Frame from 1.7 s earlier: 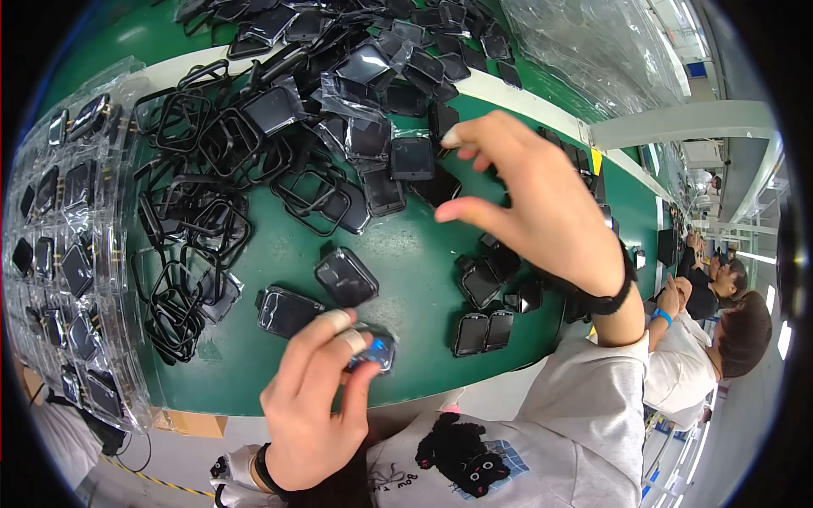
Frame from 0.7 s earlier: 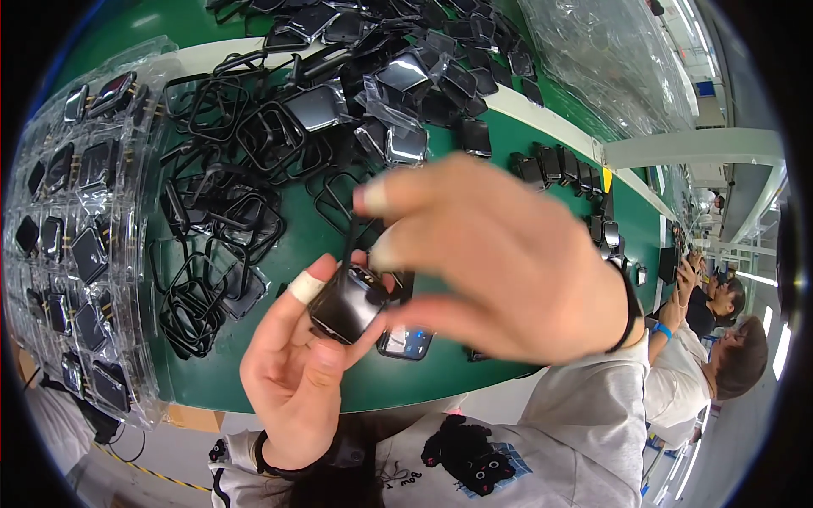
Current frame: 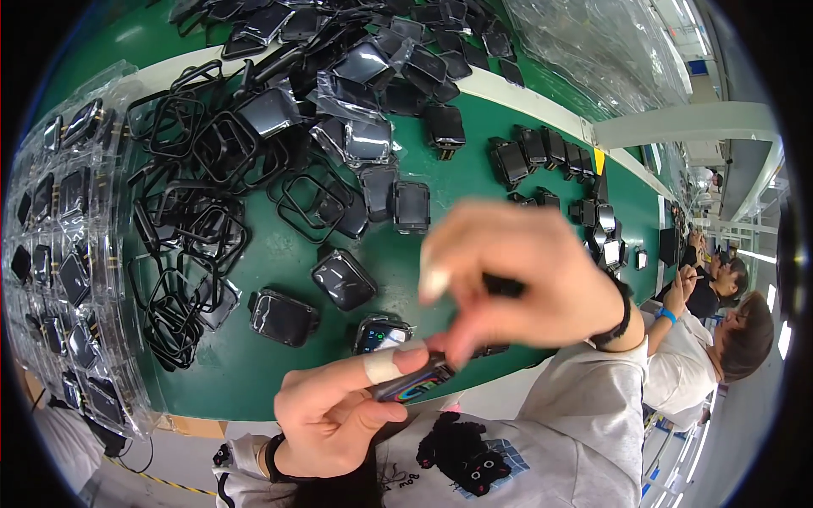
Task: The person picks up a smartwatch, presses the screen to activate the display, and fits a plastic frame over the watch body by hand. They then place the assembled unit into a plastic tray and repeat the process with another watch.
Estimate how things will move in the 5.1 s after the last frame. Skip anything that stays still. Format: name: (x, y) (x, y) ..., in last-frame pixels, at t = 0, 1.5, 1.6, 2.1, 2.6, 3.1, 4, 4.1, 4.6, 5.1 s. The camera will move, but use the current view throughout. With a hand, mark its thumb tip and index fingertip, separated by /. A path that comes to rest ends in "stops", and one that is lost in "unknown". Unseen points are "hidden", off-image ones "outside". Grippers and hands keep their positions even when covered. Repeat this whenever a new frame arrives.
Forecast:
black smartwatch body: (413, 378) (381, 341) (377, 333) (374, 345) (375, 362) (376, 397) (370, 365) (371, 370) (319, 380) (297, 359)
black smartwatch body: hidden hidden hidden hidden hidden (468, 278) (468, 278) (468, 278) (485, 271) (401, 331)
black plastic frame: (413, 378) (382, 340) (377, 332) (375, 343) (378, 362) (381, 395) (339, 383) (336, 382) (321, 377) hidden
dark watch screen cover: (377, 190) (383, 350) (382, 343) (377, 387) (375, 369) (376, 403) (335, 386) (332, 385) (320, 379) hidden
left hand: (400, 398)/(401, 342) (394, 376)/(362, 287) (394, 378)/(360, 287) (404, 387)/(371, 302) (384, 367)/(361, 320) (389, 384)/(362, 380) (367, 364)/(343, 342) (364, 367)/(344, 345) (316, 390)/(279, 364) (382, 395)/(379, 304)
right hand: (447, 341)/(434, 275) (405, 340)/(391, 313) (407, 338)/(394, 312) (411, 378)/(399, 351) (394, 375)/(382, 332) (409, 376)/(400, 370) (403, 386)/(405, 359) (401, 389)/(399, 364) (485, 320)/(458, 271) (435, 345)/(397, 337)

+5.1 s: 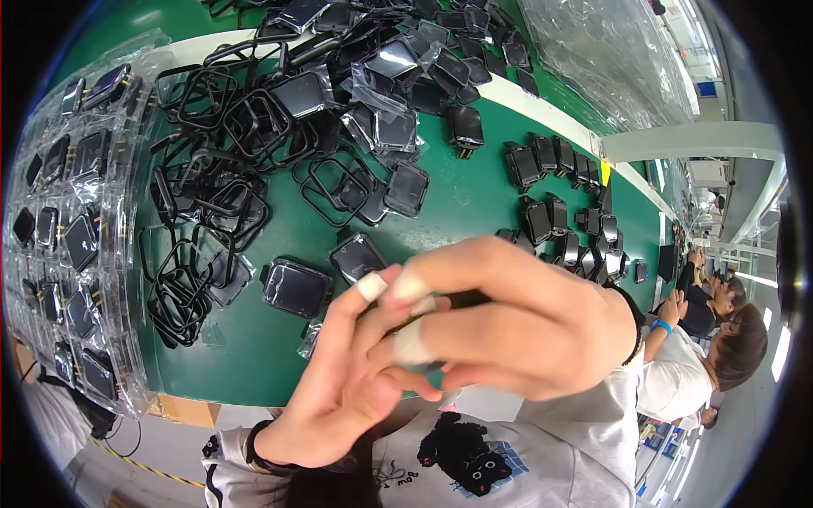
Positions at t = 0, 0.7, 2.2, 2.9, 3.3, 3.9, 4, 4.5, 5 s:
black smartwatch body: (426, 309) (359, 296) (337, 302) (374, 309) (378, 314) (391, 364) (390, 371) (396, 375) (398, 373)
black plastic frame: (338, 185) (363, 308) (336, 303) (374, 309) (378, 314) (392, 365) (390, 372) (397, 376) (400, 375)
dark watch screen cover: (406, 189) (406, 189) (441, 304) (391, 340) (381, 321) (391, 368) (390, 374) (395, 379) (397, 376)
left hand: (398, 377)/(395, 289) (362, 352)/(322, 245) (330, 341)/(299, 250) (386, 350)/(352, 261) (399, 358)/(364, 268) (394, 352)/(371, 342) (395, 361)/(371, 355) (409, 384)/(370, 356) (397, 359)/(377, 353)
right hand: (449, 332)/(419, 316) (438, 299)/(445, 277) (475, 294)/(503, 313) (430, 333)/(437, 309) (398, 314)/(387, 279) (411, 361)/(414, 336) (408, 368)/(407, 341) (417, 374)/(409, 345) (424, 382)/(433, 354)

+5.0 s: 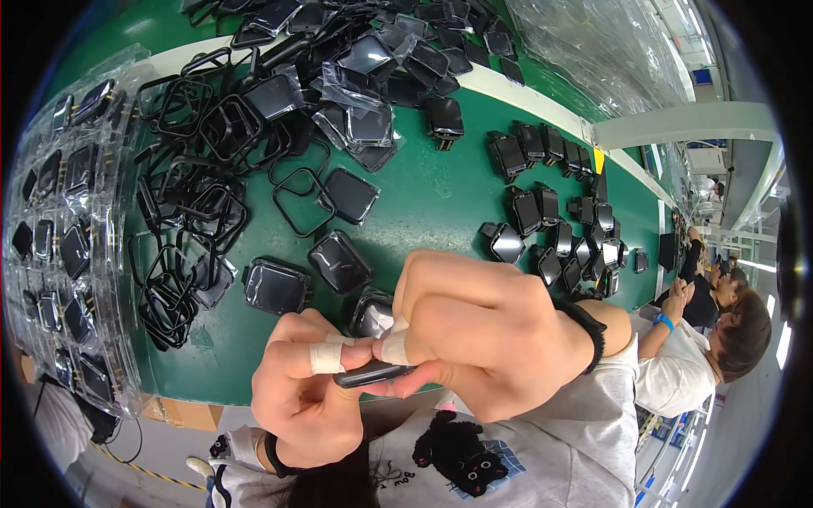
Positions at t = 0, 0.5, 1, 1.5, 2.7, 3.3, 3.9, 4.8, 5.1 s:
black smartwatch body: (375, 372) (411, 346) (412, 331) stops
black smartwatch body: (443, 121) (443, 121) (379, 304) (294, 328) (325, 330) (331, 323) (309, 296) (327, 292) (355, 299)
black plastic frame: (375, 373) (411, 346) hidden hidden hidden hidden hidden hidden hidden
black plastic frame: (304, 201) (304, 201) (304, 201) hidden (340, 332) (341, 327) (318, 300) (337, 294) (366, 302)
dark watch screen cover: (375, 375) (411, 346) hidden hidden hidden hidden hidden hidden hidden
dark watch screen cover: hidden hidden hidden hidden (353, 89) (378, 202) (348, 324) (401, 402) (392, 329)
left hand: (376, 357)/(353, 352) (408, 380)/(408, 355) (355, 348)/(357, 268) (336, 374)/(288, 284) (333, 358)/(314, 312) (336, 351)/(317, 305) (325, 345)/(274, 251) (344, 331)/(306, 251) (346, 340)/(336, 260)
right hand: (403, 381)/(408, 352) (470, 173)/(476, 115) (439, 262)/(396, 227) (354, 228)/(356, 210) (374, 98)/(343, 51) (418, 255)/(394, 83) (381, 358)/(348, 358) (432, 387)/(429, 382) (415, 344)/(406, 312)

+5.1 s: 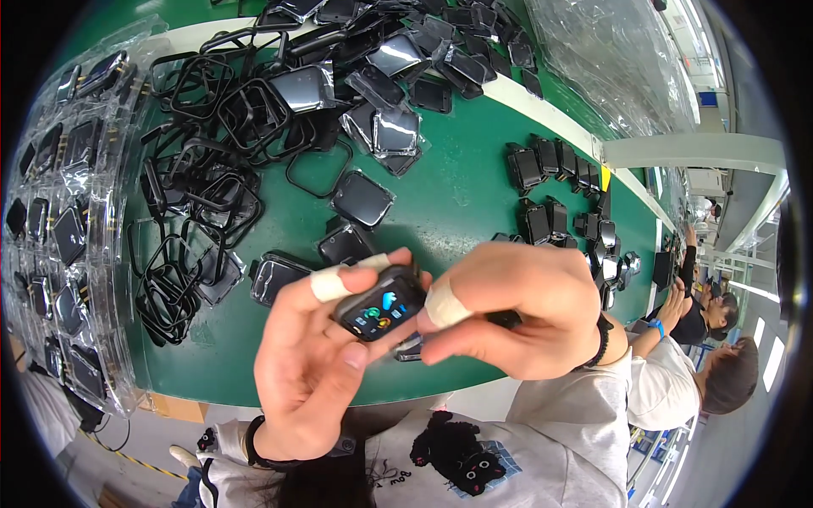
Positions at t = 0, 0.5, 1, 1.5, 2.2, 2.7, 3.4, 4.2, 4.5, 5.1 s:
black smartwatch body: (380, 306) (389, 317) (395, 357) (397, 366) (467, 202) hidden hidden (465, 192) stops
black smartwatch body: hidden hidden hidden hidden (472, 302) (430, 419) (378, 301) (420, 356) (383, 339) (313, 292)
black plastic frame: (380, 306) (389, 317) (395, 357) (398, 366) (465, 202) hidden hidden hidden hidden hidden
black plastic frame: (319, 166) (319, 166) (319, 166) (319, 166) (319, 166) (319, 166) (381, 299) (418, 357) (382, 339) (317, 290)
dark watch screen cover: (413, 337) (394, 325) (395, 359) (398, 369) (465, 202) hidden hidden hidden hidden hidden
dark watch screen cover: (302, 88) (302, 88) (302, 88) (302, 88) (302, 88) (302, 88) (302, 88) (302, 88) (301, 91) (381, 351)
left hand: (364, 346)/(360, 264) (365, 368)/(373, 278) (389, 358)/(350, 306) (393, 360)/(373, 354) (461, 330)/(479, 295) (480, 434)/(451, 394) (372, 360)/(335, 245) (406, 377)/(408, 324) (387, 372)/(365, 301) (324, 357)/(275, 238)
right hand: (433, 352)/(430, 321) (414, 341)/(408, 289) (410, 375)/(414, 330) (409, 389)/(413, 350) (487, 207)/(485, 174) (410, 185)/(391, 158) (446, 270)/(425, 235) (452, 342)/(430, 294) (329, 108)/(312, 67) (411, 354)/(391, 383)

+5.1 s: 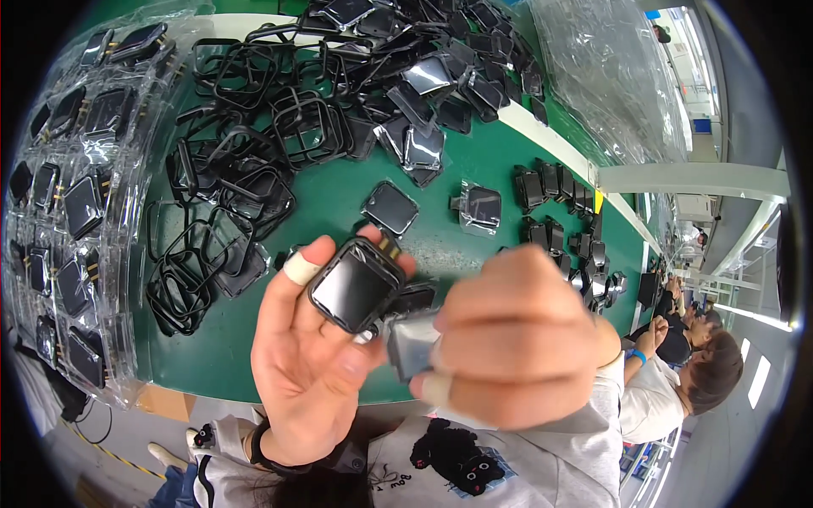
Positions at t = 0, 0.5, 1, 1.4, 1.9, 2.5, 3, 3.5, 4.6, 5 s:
black smartwatch body: (356, 284) (376, 323) (401, 317) (419, 331) (425, 346) (422, 351) (428, 340) (493, 290) (479, 288) (479, 288)
black smartwatch body: (494, 338) (494, 338) (494, 338) (494, 338) (494, 338) (494, 338) (494, 338) (494, 338) (421, 384) (321, 265)
black plastic frame: (356, 284) (372, 323) (398, 317) (417, 332) (423, 347) (419, 352) (424, 341) (487, 290) hidden hidden
black plastic frame: hidden hidden hidden hidden (306, 126) (306, 126) (306, 126) (306, 126) (297, 122) (353, 224)
dark watch screen cover: (414, 343) (427, 374) (452, 368) (422, 341) (422, 350) (418, 355) (422, 342) (482, 290) hidden hidden
left hand: (362, 347)/(313, 233) (403, 398)/(325, 250) (402, 362)/(375, 272) (416, 365)/(416, 290) (405, 356)/(377, 302) (417, 361)/(401, 336) (409, 358)/(391, 328) (471, 359)/(495, 339) (439, 409)/(439, 375) (360, 343)/(299, 234)
right hand: (438, 347)/(429, 369) (456, 371)/(474, 392) (476, 380)/(487, 380) (435, 351)/(446, 317) (434, 365)/(442, 325) (426, 371)/(430, 332) (440, 360)/(441, 329) (495, 302)/(495, 277) (328, 121)/(318, 98) (390, 199)/(412, 171)

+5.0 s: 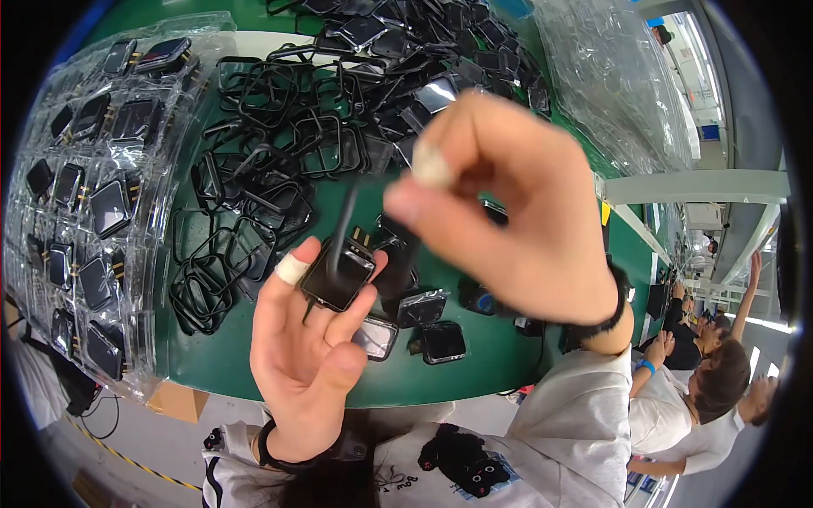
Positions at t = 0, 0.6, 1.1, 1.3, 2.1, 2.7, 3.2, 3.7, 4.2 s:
black smartwatch body: (338, 272) (457, 356) (324, 308) (359, 306) (391, 313) (394, 316) (396, 316) (397, 317) (396, 309)
black plastic frame: (368, 235) (456, 357) (322, 312) (357, 306) (387, 314) (388, 317) (390, 317) (392, 317) (390, 309)
dark watch screen cover: (404, 222) (404, 222) (407, 218) (437, 298) (448, 334) (493, 274) (492, 265) (493, 268) (452, 320)
left hand: (373, 343)/(318, 244) (422, 402)/(440, 366) (306, 358)/(283, 273) (350, 350)/(314, 264) (393, 355)/(362, 271) (389, 353)/(362, 276) (390, 352)/(363, 276) (390, 351)/(366, 276) (389, 364)/(374, 308)
right hand: (402, 212)/(421, 187) (468, 358)/(450, 319) (443, 228)/(426, 212) (478, 290)/(487, 303) (472, 325)/(498, 336) (505, 303)/(550, 229) (508, 287)/(552, 210) (516, 283)/(549, 232) (486, 332)/(505, 328)

